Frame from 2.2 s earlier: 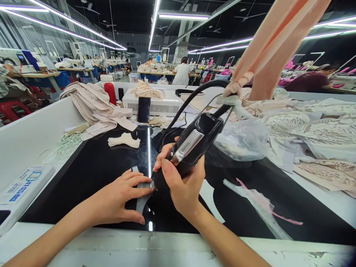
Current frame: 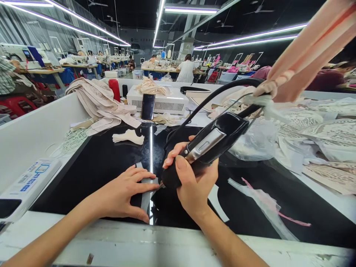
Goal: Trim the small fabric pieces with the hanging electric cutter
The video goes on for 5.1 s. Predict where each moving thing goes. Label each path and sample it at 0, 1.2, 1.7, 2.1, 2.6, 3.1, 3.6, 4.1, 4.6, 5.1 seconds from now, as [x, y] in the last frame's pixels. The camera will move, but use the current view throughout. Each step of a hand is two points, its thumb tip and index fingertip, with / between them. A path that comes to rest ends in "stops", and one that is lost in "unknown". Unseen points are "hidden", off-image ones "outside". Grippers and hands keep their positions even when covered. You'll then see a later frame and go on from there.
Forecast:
black electric cutter: [205, 150] hidden hidden hidden [198, 138] [195, 136] [197, 139] [199, 137] [202, 140] [204, 142]
sheer white fabric piece: [147, 193] hidden hidden [158, 176] [153, 185] [153, 188] [153, 187] stops
left hand: [149, 223]/[161, 188] [147, 184]/[151, 171] unknown

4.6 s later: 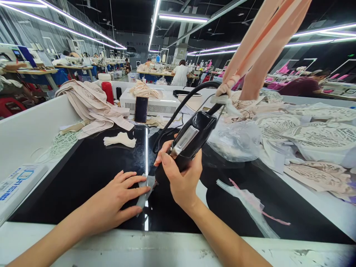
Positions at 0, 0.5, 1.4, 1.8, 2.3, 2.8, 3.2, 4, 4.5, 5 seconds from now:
black electric cutter: [186, 142] [187, 144] [185, 153] [184, 158] [205, 138] [202, 142] [195, 147] [197, 147] [201, 146] [209, 145]
sheer white fabric piece: [146, 189] [146, 190] [144, 193] [142, 198] [148, 190] [147, 195] [146, 196] [147, 195] [147, 194] [149, 192]
left hand: [139, 208]/[152, 191] [139, 208]/[152, 190] [141, 214]/[151, 191] [141, 215]/[152, 192] [144, 218]/[153, 193] [150, 209]/[162, 185] stops
right hand: [160, 151]/[175, 145] [161, 153]/[177, 146] [155, 162]/[172, 149] [152, 171]/[169, 154] [176, 146]/[190, 142] [174, 148]/[191, 145] [167, 154]/[183, 148] [169, 153]/[185, 147] [177, 149]/[191, 144] [184, 147]/[199, 146]

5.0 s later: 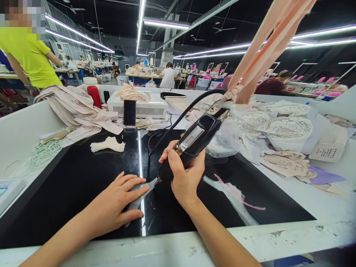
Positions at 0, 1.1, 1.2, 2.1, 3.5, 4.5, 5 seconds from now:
black electric cutter: [190, 144] [191, 142] [189, 141] [204, 142] stops
sheer white fabric piece: [139, 196] [139, 195] [139, 194] [136, 211] [112, 142] hidden hidden
left hand: [141, 211]/[151, 188] [136, 187]/[141, 177] [135, 185]/[139, 178] [138, 193]/[138, 199] [110, 142]/[109, 139] [136, 182]/[140, 183] [173, 207]/[179, 208]
right hand: [167, 148]/[181, 146] [170, 144]/[182, 141] [168, 145]/[181, 141] [141, 197]/[133, 186] [116, 141]/[118, 145] [190, 206]/[184, 210] [193, 202]/[191, 206]

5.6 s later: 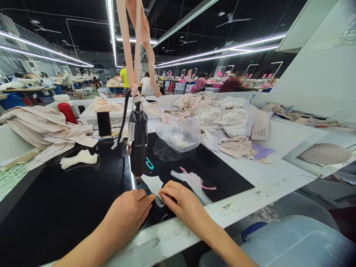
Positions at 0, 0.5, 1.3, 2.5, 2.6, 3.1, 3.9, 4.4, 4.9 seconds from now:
sheer white fabric piece: [154, 185] [154, 186] [155, 187] [154, 181] [155, 180] [154, 178] [167, 141] [141, 197] [106, 218]
left hand: [148, 203]/[155, 200] [155, 197]/[155, 204] [151, 196]/[153, 204] [155, 201]/[154, 205] [156, 201]/[154, 205] [153, 198]/[152, 203] [150, 199]/[149, 209] [130, 189]/[136, 196] [106, 202]/[105, 206]
right hand: [162, 193]/[159, 201] [162, 194]/[158, 203] [163, 187]/[160, 193] [154, 157]/[158, 159] [153, 155]/[159, 158] [151, 147]/[156, 149] [171, 122]/[171, 127] [164, 160]/[162, 171] [120, 195]/[118, 190]

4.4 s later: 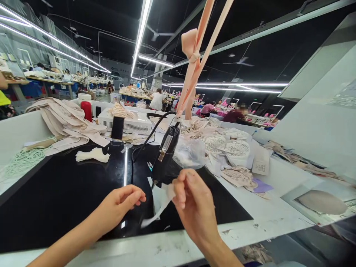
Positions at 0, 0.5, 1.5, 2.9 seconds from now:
sheer white fabric piece: [162, 200] [120, 215] [90, 207] [102, 200]
left hand: [144, 193]/[144, 202] [123, 200]/[118, 204] [94, 190]/[89, 196] unknown
right hand: [187, 172]/[181, 181] [137, 196]/[133, 191] [111, 209]/[108, 215] [199, 213]/[195, 212]

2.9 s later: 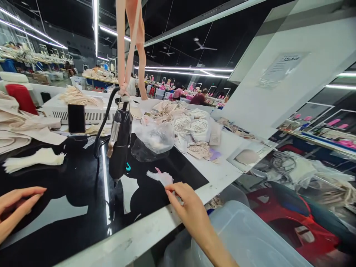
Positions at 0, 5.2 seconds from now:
right hand: [168, 190]/[164, 190] [168, 167]/[166, 172]

